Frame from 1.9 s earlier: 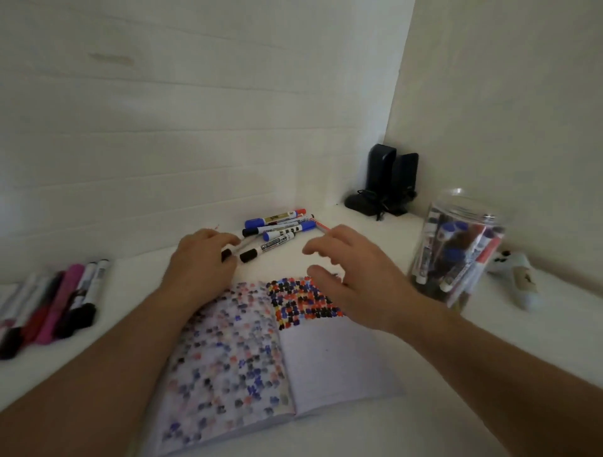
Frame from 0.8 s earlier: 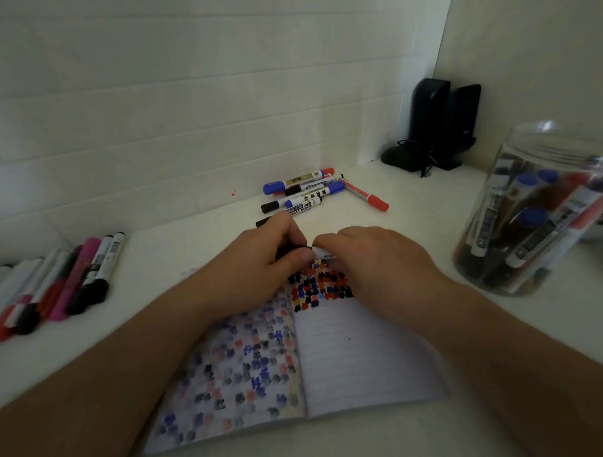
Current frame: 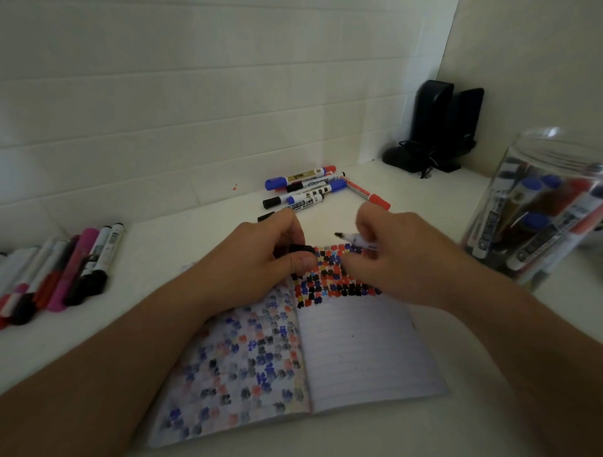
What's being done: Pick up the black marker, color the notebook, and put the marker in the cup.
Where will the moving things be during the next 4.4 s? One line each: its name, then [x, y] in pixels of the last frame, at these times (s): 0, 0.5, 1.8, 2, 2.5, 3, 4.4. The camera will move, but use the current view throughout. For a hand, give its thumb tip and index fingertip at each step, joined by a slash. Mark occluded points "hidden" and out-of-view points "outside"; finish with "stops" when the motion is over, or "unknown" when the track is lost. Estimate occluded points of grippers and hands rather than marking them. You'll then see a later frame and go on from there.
white marker with black ends: [367, 244] [401, 234] [374, 257] [380, 252] [382, 250] [402, 235] [368, 164]
left hand: [317, 256]/[307, 247] [321, 290]/[329, 269] [322, 292]/[332, 273] [323, 291]/[333, 273] [321, 290]/[331, 274] [300, 247]/[319, 249] [342, 266]/[346, 262]
right hand: [341, 255]/[362, 246] [344, 254]/[355, 253] [334, 278]/[353, 280] [338, 273]/[357, 276] [338, 270]/[355, 276] [345, 243]/[363, 253] [380, 177]/[356, 200]

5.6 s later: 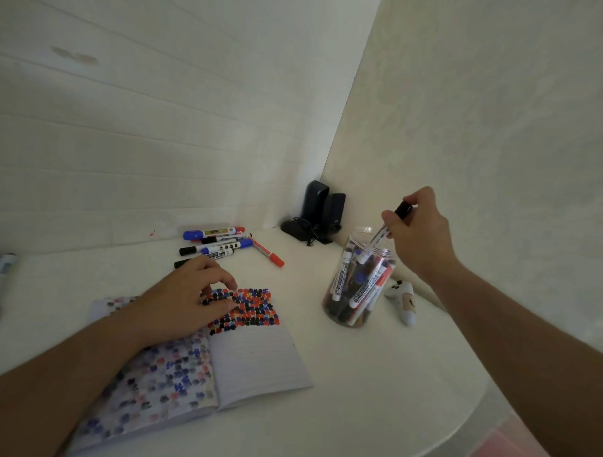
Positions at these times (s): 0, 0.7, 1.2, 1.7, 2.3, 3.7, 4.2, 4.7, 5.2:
clear plastic jar of markers: [359, 280] [359, 280] [342, 251] [340, 243] [332, 258] [240, 256] [236, 253] [235, 273] [238, 259]
left hand: [235, 303]/[236, 291] [236, 304]/[239, 295] [234, 306]/[237, 295] [234, 307]/[238, 298] [234, 308]/[238, 297] [246, 297]/[221, 220] [245, 285]/[223, 209] [243, 281]/[228, 226] [254, 287]/[242, 231]
right hand: [387, 211]/[404, 204] [347, 245]/[367, 211] [340, 264]/[341, 217] [338, 265]/[333, 218] [327, 286]/[324, 224] [246, 300]/[246, 241] [247, 288]/[260, 239] [216, 310]/[231, 264] [215, 282]/[217, 222]

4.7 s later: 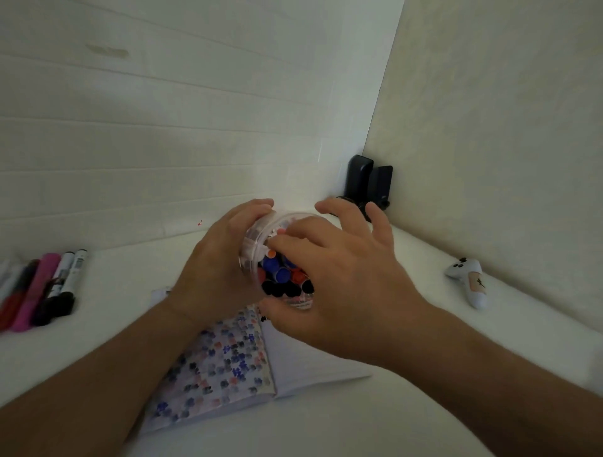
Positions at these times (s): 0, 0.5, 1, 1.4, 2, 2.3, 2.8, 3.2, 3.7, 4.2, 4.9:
black whiteboard marker with bold printed label: [253, 243] [253, 243] [253, 243] [253, 243] [268, 226] [317, 262] [320, 272] [341, 268] [325, 282] [329, 280] [325, 284]
clear plastic jar of markers: [280, 258] [283, 244] [407, 253] [419, 255] [413, 252] stops
left hand: [289, 266]/[268, 209] [301, 272]/[284, 213] [233, 251]/[232, 234] [240, 258]/[234, 243] [231, 232]/[250, 213] [297, 271]/[299, 268] [297, 277]/[293, 277] [267, 303]/[282, 301] [270, 308]/[283, 307] stops
right hand: [263, 298]/[275, 249] [260, 269]/[256, 204] [396, 233]/[373, 203] [407, 235]/[388, 203] [281, 263]/[284, 274] [291, 251]/[296, 255] [293, 270]/[301, 271] [302, 283]/[314, 284] [294, 295]/[313, 297] stops

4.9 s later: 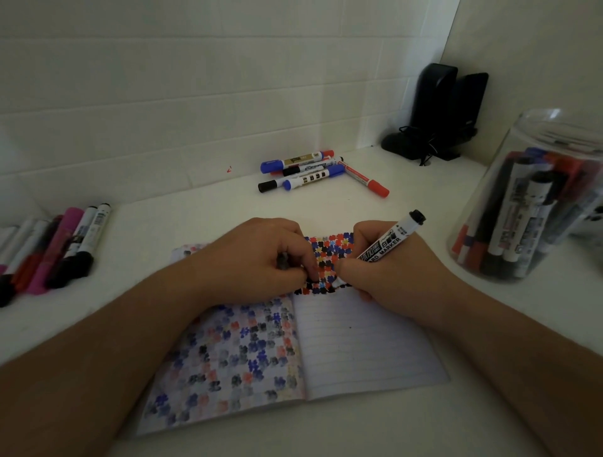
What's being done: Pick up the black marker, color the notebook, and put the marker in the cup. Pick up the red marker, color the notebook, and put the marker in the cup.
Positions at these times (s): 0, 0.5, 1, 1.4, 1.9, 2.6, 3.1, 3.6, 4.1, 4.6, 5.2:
black whiteboard marker with bold printed label: [382, 246] [383, 245] [395, 217] [370, 227] [369, 214] outside [566, 95] hidden hidden hidden hidden
slim red marker: [367, 181] [367, 181] [367, 181] [367, 181] [367, 181] [367, 181] [367, 181] [367, 181] [367, 181] [358, 196] [365, 230]
clear plastic jar of markers: [527, 200] [527, 200] [527, 200] [527, 200] [527, 200] [527, 200] [527, 200] [531, 214] [543, 194] stops
left hand: [307, 276]/[324, 276] [305, 266]/[326, 268] [314, 243]/[305, 200] [323, 252]/[314, 207] [346, 272]/[338, 239] [344, 265]/[351, 240] [342, 263]/[347, 247] [341, 261]/[346, 247] [343, 255]/[344, 249] [342, 252]/[341, 249] [341, 240]/[326, 239]
right hand: [338, 264]/[363, 265] [340, 263]/[367, 265] [369, 214]/[367, 214] [357, 214]/[352, 220] [366, 197]/[354, 216] outside [600, 45]/outside [521, 116]/[566, 167] [362, 184]/[360, 170] [370, 205]/[377, 197] [328, 228]/[343, 238]

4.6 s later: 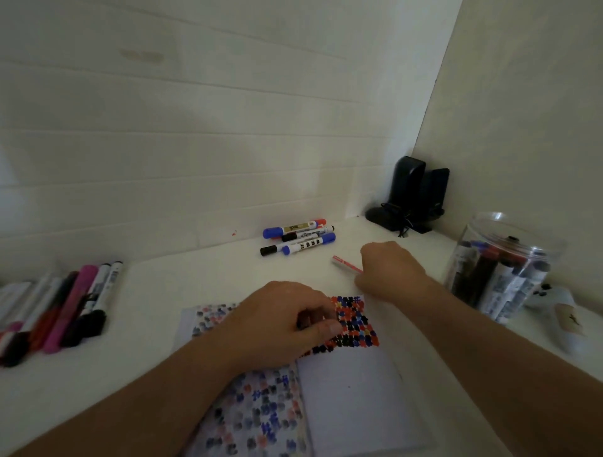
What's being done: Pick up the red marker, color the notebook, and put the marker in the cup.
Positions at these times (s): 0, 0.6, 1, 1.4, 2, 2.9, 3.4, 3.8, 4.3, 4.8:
slim red marker: [351, 267] [361, 305] [370, 308] [392, 295] [379, 315] [373, 317] [375, 316] [375, 315] [387, 289] [361, 294]
left hand: [342, 320]/[338, 316] [340, 309]/[327, 308] [347, 315]/[329, 319] [347, 340]/[334, 297] [332, 371]/[330, 335] [333, 372]/[329, 337] [333, 371]/[329, 336] [335, 372]/[331, 336] [318, 309]/[319, 286] [324, 305]/[333, 290]
right hand: [359, 273]/[365, 267] [331, 300]/[341, 307] [334, 297]/[351, 315] [360, 275]/[363, 288] [343, 325]/[360, 331] [339, 332]/[356, 336] [340, 332]/[357, 338] [342, 329]/[361, 333] [369, 281]/[365, 288] [371, 290]/[357, 287]

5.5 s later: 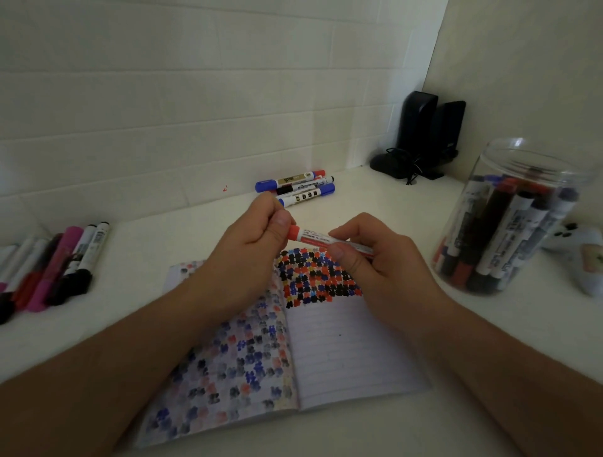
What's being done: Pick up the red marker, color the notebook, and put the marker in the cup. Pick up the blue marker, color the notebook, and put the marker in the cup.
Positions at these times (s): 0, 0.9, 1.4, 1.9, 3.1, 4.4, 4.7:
slim red marker: [318, 239] [596, 53] [498, 180] [466, 228] stops
white marker with blue ends: [306, 195] [306, 195] [306, 195] [306, 195] [324, 215] [316, 256] [320, 261]
clear plastic jar of markers: [505, 218] [505, 218] [505, 218] [500, 232] [507, 214] stops
left hand: [286, 208]/[290, 232] [336, 271]/[342, 248] [331, 266]/[341, 250] [328, 263]/[341, 245] [313, 254]/[313, 257] [312, 242]/[305, 268] [314, 249]/[310, 268]
right hand: [332, 243]/[329, 244] [599, 59]/outside [513, 139]/[513, 114] [504, 138]/[501, 173] [324, 218]/[313, 212] [310, 263]/[324, 266] [311, 267]/[321, 264]

